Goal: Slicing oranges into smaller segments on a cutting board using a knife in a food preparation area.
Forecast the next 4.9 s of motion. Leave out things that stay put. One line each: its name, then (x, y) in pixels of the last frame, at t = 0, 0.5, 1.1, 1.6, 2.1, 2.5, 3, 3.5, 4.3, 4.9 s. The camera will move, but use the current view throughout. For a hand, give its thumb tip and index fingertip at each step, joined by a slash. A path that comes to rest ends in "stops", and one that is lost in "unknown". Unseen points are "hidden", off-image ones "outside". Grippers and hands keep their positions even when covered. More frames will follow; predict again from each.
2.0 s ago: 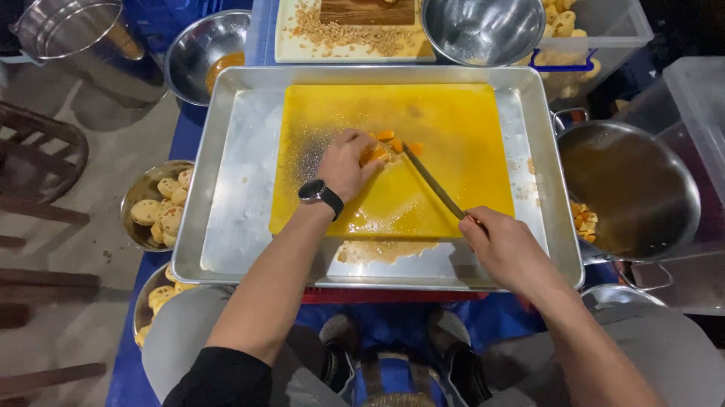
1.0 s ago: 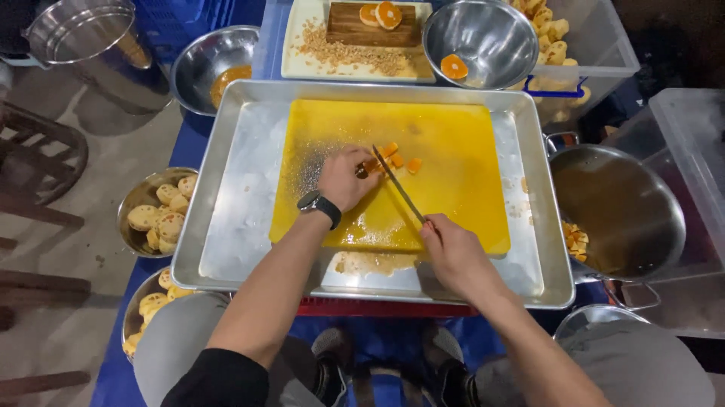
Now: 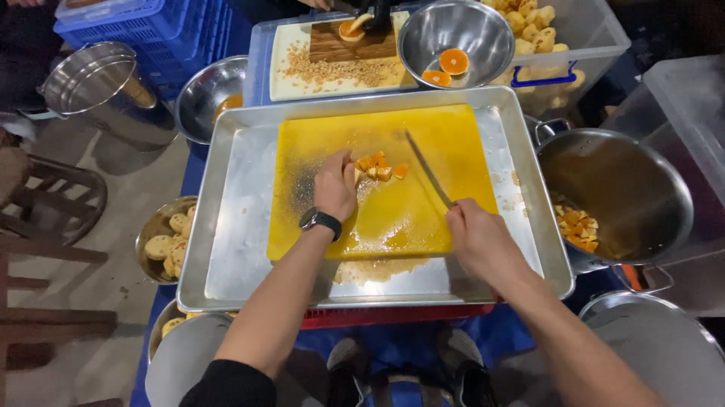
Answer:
knife with red handle: (437, 187) (419, 217) (491, 167) (501, 161) (493, 166) (492, 163) (495, 169) (441, 210) (406, 220) (397, 221)
bunch of diced orange pieces: (375, 168) (390, 156) (425, 167) stops
thick orange slice: (436, 78) (436, 78) (436, 78) (443, 83) (452, 74) (464, 70) (421, 8) (312, 143) (364, 190) (372, 180)
thick orange slice: (454, 61) (454, 61) (454, 61) (454, 61) (454, 61) (465, 60) (426, 18) (315, 152) (305, 152) (305, 152)
left hand: (350, 164)/(350, 153) (398, 153)/(391, 149) (418, 93)/(412, 91) (452, 88)/(434, 70) (456, 82)/(445, 62) (471, 71)/(460, 56) (428, 22)/(417, 13) (322, 144)/(312, 139) (370, 192)/(352, 184) (376, 199)/(371, 186)
right hand: (447, 208)/(448, 223) (422, 220)/(414, 242) (507, 187)/(500, 192) (503, 183)/(508, 183) (498, 189)/(502, 189) (499, 185)/(502, 184) (511, 199)/(509, 195) (456, 224)/(457, 218) (420, 241)/(418, 237) (412, 248)/(414, 243)

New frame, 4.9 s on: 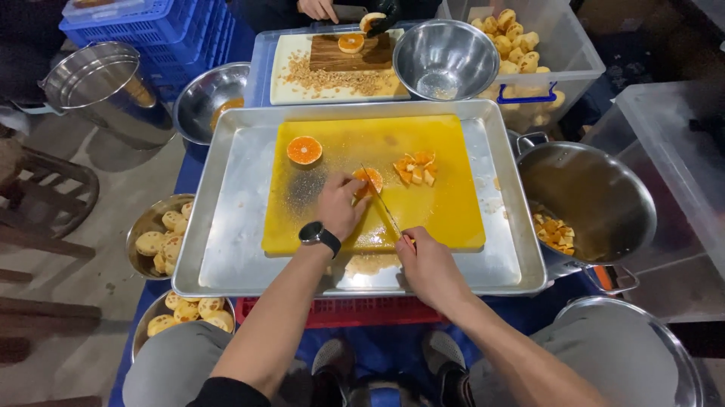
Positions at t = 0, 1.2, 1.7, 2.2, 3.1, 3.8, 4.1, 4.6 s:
knife with red handle: (389, 216) (363, 199) (429, 256) (424, 227) (406, 208) (379, 188) (394, 205) (382, 211)
left hand: (368, 198)/(365, 186) (365, 200)/(363, 191) (346, 201)/(361, 171) (359, 194)/(368, 178) (375, 193)/(363, 178) (375, 192)/(364, 178) (374, 191)/(362, 178) (365, 195)/(360, 179)
right hand: (401, 240)/(403, 238) (374, 221)/(376, 228) (450, 278)/(455, 298) (439, 249)/(438, 267) (418, 232)/(418, 230) (390, 206)/(392, 215) (407, 226)/(407, 233) (393, 226)/(393, 235)

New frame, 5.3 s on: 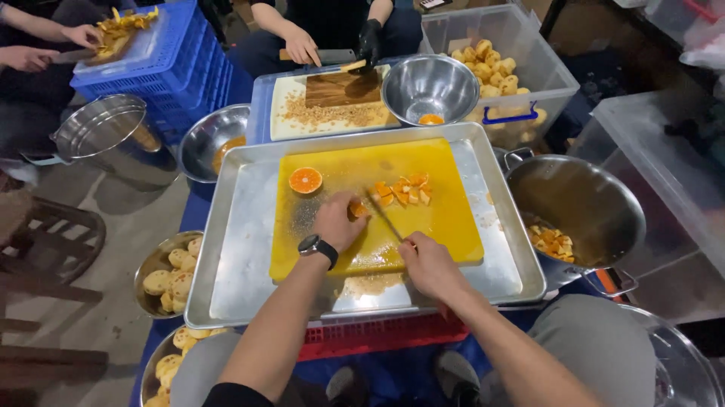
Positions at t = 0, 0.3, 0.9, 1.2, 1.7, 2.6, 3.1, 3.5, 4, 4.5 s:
knife with red handle: (389, 223) (423, 216) (402, 232) (404, 225) (375, 234) (367, 237) (368, 235) (426, 252) (386, 229) (379, 235)
thick orange slice: (305, 181) (305, 181) (306, 178) (334, 195) (345, 205) (345, 205) (346, 205) (348, 207) stops
left hand: (363, 217)/(358, 204) (357, 202)/(356, 190) (327, 179)/(291, 156) (342, 208)/(332, 180) (351, 221)/(344, 204) (344, 222)/(338, 214) (346, 220)/(339, 213) (336, 224)/(351, 191) (362, 232)/(339, 206) (362, 226)/(346, 200)
right hand: (403, 245)/(403, 249) (434, 236)/(433, 238) (418, 249)/(413, 254) (415, 239)/(412, 244) (388, 253)/(389, 256) (383, 257)/(385, 263) (380, 251)/(384, 263) (445, 266)/(440, 278) (395, 245)/(398, 250) (391, 251)/(394, 254)

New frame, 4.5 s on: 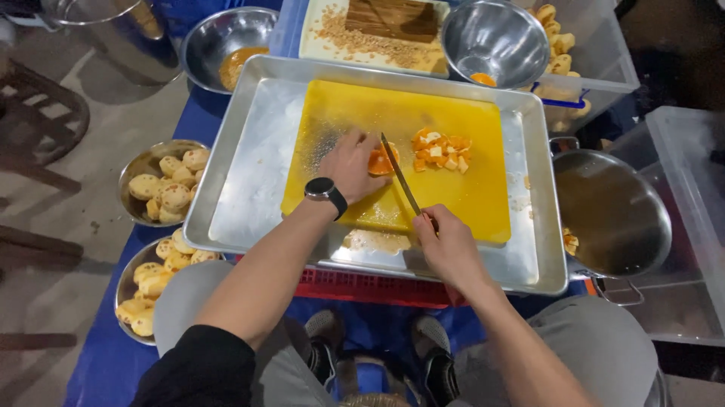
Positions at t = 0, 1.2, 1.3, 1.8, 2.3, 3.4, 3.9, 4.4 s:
knife with red handle: (409, 194) (399, 197) (397, 196) (404, 198) (477, 168) (492, 187) (470, 185) (477, 180)
left hand: (388, 181)/(378, 149) (377, 173)/(372, 161) (377, 172)/(373, 160) (376, 174)/(370, 162) (387, 180)/(370, 138) (451, 188)/(450, 126) (456, 139)/(439, 133) (460, 145)/(446, 136)
right hand: (419, 215)/(418, 218) (413, 218)/(412, 229) (410, 217)/(410, 227) (418, 223)/(420, 233) (490, 190)/(486, 198) (510, 205)/(492, 210) (478, 203)/(467, 203) (487, 204)/(477, 200)

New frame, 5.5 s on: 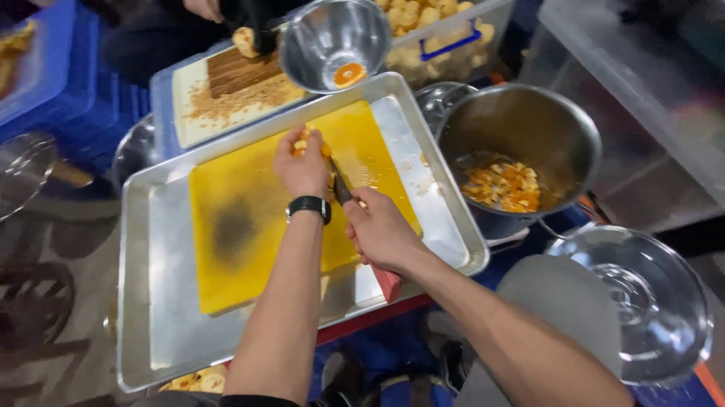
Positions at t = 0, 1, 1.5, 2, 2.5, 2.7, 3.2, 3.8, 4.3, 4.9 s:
knife with red handle: (343, 194) (545, 134) (371, 195) (362, 207) (546, 154) (470, 140) (403, 174) (406, 175) (411, 163) (363, 183)
bunch of diced orange pieces: (310, 147) (502, 181) stops
round orange slice: hidden hidden hidden hidden hidden hidden hidden (356, 79) (353, 56) (240, 184)
round orange slice: (349, 75) (349, 75) (349, 75) (349, 75) (349, 75) (349, 75) (358, 75) (356, 78) (347, 45) (237, 176)
left hand: (313, 131)/(302, 128) (370, 108)/(366, 96) (325, 203)/(308, 172) (326, 174)/(315, 162) (500, 138)/(498, 125) (372, 80)/(372, 87) (361, 81)/(346, 65) (380, 62)/(354, 72) (367, 47)/(341, 44) (245, 188)/(222, 169)
right hand: (352, 202)/(345, 200) (539, 164)/(548, 164) (390, 202)/(387, 207) (381, 213)/(375, 224) (567, 177)/(560, 190) (491, 162)/(484, 172) (420, 202)/(421, 194) (423, 204)/(425, 194) (424, 192)/(425, 181) (386, 210)/(387, 192)

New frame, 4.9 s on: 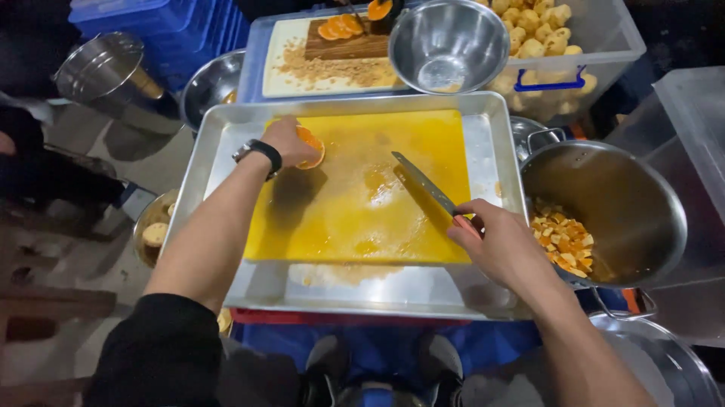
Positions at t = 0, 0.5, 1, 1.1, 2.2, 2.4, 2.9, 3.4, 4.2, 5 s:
knife with red handle: (437, 194) (394, 206) (381, 213) (374, 201) (361, 201) (393, 246) (416, 225) (386, 215) stops
round orange slice: (306, 142) (358, 184) (365, 179) (365, 180) (366, 178) (361, 180) (371, 186) (373, 181) stops
left hand: (314, 157)/(297, 131) (362, 208)/(355, 162) (364, 197)/(361, 183) (365, 196)/(361, 182) (363, 197)/(357, 183) (354, 203)/(352, 175) (368, 212)/(362, 178) (373, 201)/(366, 171) (374, 198)/(366, 175) (374, 200)/(365, 182)
right hand: (453, 228)/(456, 211) (404, 237)/(410, 225) (396, 242)/(402, 232) (384, 227)/(393, 219) (372, 225)/(377, 223) (410, 273)/(411, 266) (425, 255)/(426, 250) (395, 245)/(400, 237) (396, 242)/(401, 238) (390, 240)/(397, 235)

